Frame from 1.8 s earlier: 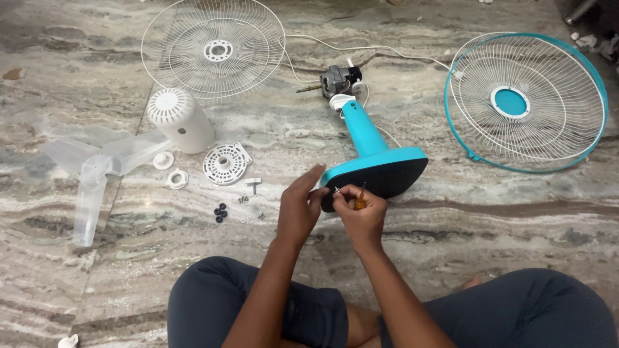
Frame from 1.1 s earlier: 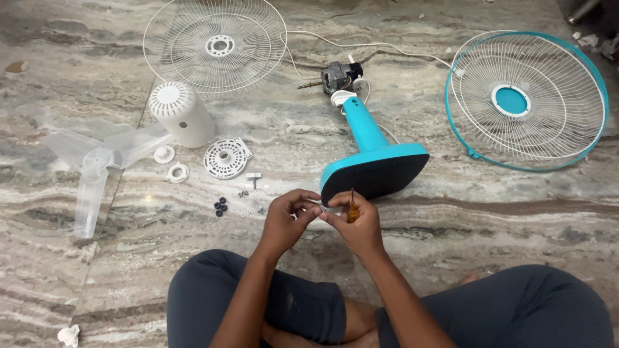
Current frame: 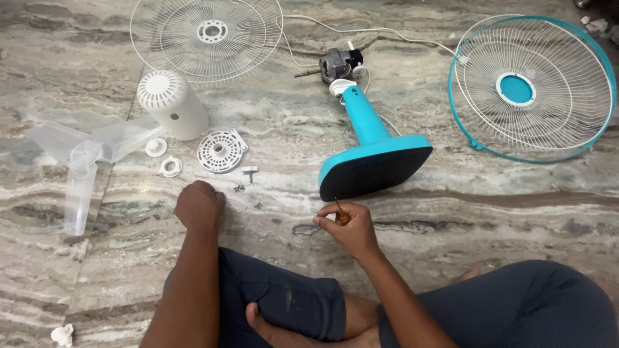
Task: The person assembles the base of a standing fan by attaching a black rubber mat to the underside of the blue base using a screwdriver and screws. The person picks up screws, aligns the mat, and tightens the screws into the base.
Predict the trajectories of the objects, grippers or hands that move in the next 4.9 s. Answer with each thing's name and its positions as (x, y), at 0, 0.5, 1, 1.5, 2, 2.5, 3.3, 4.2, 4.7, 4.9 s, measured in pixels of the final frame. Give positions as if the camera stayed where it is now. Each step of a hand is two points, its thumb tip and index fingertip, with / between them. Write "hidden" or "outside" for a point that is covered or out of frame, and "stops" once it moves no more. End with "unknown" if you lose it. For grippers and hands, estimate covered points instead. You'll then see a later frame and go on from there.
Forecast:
yellow-handled screwdriver: (342, 216) (365, 212) (369, 216) (367, 217) (365, 218) (370, 216) (354, 224) (347, 227) (351, 225) (354, 222)
small black rubber foot: hidden (290, 186) (330, 210) (332, 212) (333, 212) (327, 209) (326, 224) stops
small silver screw: (315, 217) (331, 211) (334, 217) (335, 217) (335, 217) (340, 216) (333, 224) hidden hidden hidden
left hand: (220, 195)/(213, 196) (288, 189)/(292, 180) (325, 211)/(334, 208) (330, 213)/(338, 210) (331, 214)/(336, 210) (329, 215)/(328, 201) (331, 226)/(333, 216) (331, 226)/(336, 227) (327, 220)/(328, 221) (331, 222)/(331, 222)
right hand: (315, 219)/(319, 215) (332, 216)/(336, 212) (338, 221)/(339, 217) (336, 223)/(338, 218) (337, 221)/(338, 217) (345, 217)/(343, 213) (335, 229)/(335, 225) (336, 230)/(340, 223) (344, 232)/(347, 231) (346, 232)/(347, 228)

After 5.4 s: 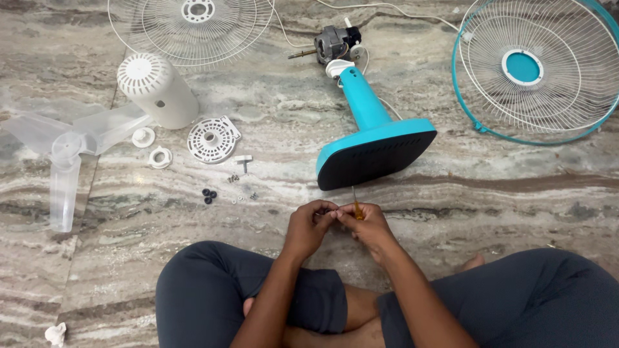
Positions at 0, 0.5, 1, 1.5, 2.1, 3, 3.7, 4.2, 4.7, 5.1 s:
yellow-handled screwdriver: (358, 209) (360, 207) (359, 208) (362, 207) (357, 204) (368, 224) (357, 226) stops
right hand: (337, 212)/(334, 214) (338, 210)/(337, 210) (336, 212)/(335, 210) (337, 212)/(337, 213) (334, 209)/(337, 204) (357, 217)/(345, 215) (344, 224)/(345, 218) stops

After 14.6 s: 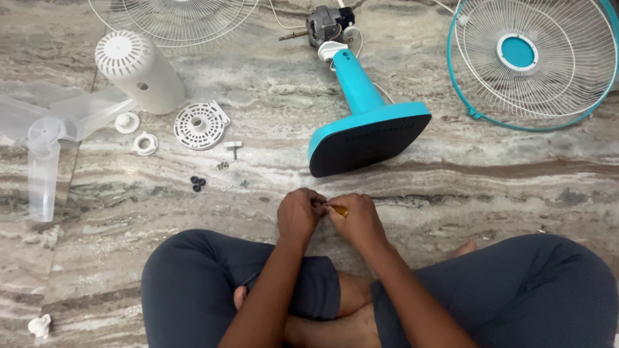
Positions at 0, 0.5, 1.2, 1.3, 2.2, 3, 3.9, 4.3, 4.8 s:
yellow-handled screwdriver: (339, 210) (338, 210) (355, 201) (355, 202) (358, 201) (361, 195) stops
small black rubber foot: (320, 204) (319, 204) (329, 200) (331, 199) (326, 191) (328, 189) (331, 191) stops
left hand: (326, 208)/(322, 200) (326, 208)/(323, 199) (331, 205)/(327, 197) (332, 204)/(332, 194) (324, 191)/(325, 186) (325, 192)/(324, 186) (328, 193)/(328, 188) stops
right hand: (330, 208)/(328, 204) (328, 209)/(328, 203) (342, 193)/(341, 178) (340, 195)/(337, 187) (347, 200)/(348, 197) (338, 195)/(349, 194) (337, 194)/(349, 195) (337, 195)/(347, 193) (342, 195)/(349, 193)

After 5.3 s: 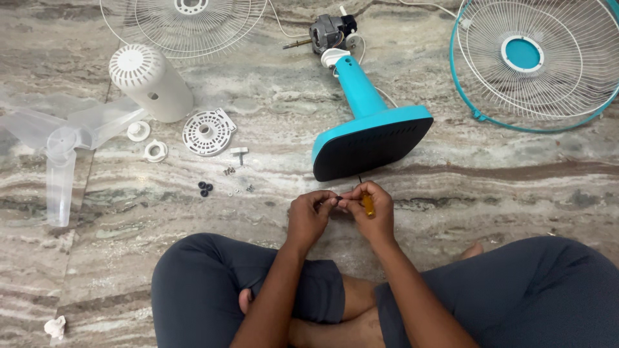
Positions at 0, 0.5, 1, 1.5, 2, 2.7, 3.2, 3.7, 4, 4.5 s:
yellow-handled screwdriver: (367, 200) (368, 200) (372, 200) (373, 196) (367, 170) (365, 163) (364, 160) (360, 171) (356, 178) (364, 187)
small black rubber foot: (339, 198) (338, 197) (339, 194) (341, 185) (336, 151) (333, 145) (331, 145) (328, 142) (331, 143) (336, 148)
left hand: (334, 200)/(334, 196) (332, 199)/(334, 194) (335, 197)/(335, 190) (338, 188)/(335, 181) (331, 158)/(333, 147) (329, 152)/(327, 144) (331, 149)/(327, 126) (328, 146)/(322, 124) (332, 147)/(327, 125) (336, 151)/(328, 129)
right hand: (345, 200)/(353, 198) (342, 198)/(354, 197) (346, 197)/(353, 193) (348, 189)/(357, 192) (340, 157)/(351, 162) (339, 150)/(348, 155) (340, 146)/(350, 150) (338, 196)/(359, 146) (348, 194)/(373, 161) (362, 189)/(365, 178)

